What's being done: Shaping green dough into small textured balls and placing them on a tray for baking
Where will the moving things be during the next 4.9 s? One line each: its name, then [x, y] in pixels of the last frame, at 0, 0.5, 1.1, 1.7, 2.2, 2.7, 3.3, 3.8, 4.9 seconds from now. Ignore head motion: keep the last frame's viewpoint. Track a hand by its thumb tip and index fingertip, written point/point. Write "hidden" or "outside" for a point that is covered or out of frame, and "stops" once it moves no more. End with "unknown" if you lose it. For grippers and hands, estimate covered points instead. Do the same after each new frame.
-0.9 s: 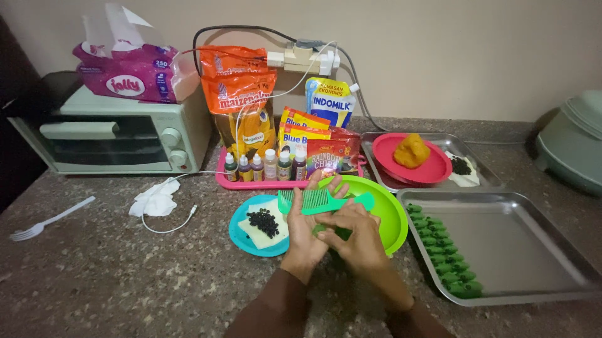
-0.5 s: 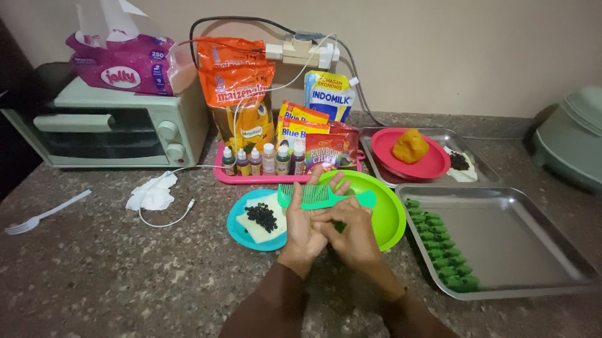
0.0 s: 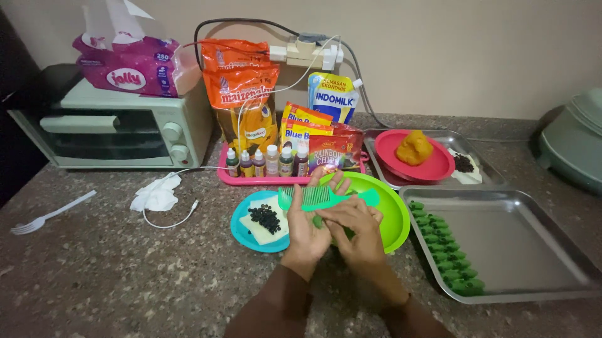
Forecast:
right hand: [325, 221]/[316, 213] [316, 224]/[313, 220] [321, 228]/[317, 217] [380, 204]/[377, 197] [376, 225]/[375, 223] [375, 228]/[374, 228] [358, 219]/[358, 219] [323, 231]/[321, 222] [316, 197]/[316, 159]

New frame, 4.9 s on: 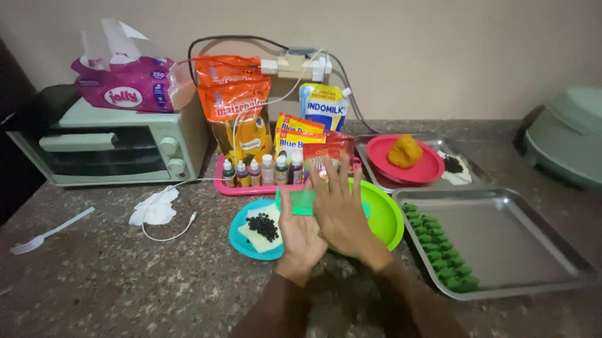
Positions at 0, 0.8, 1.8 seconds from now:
green plastic comb: [310, 203] [359, 217] [320, 203]
left hand: [281, 188]/[315, 172] [291, 190]/[328, 173] [273, 194]/[307, 175]
right hand: [311, 204]/[309, 166] [310, 190]/[308, 159] [375, 219]/[367, 211]

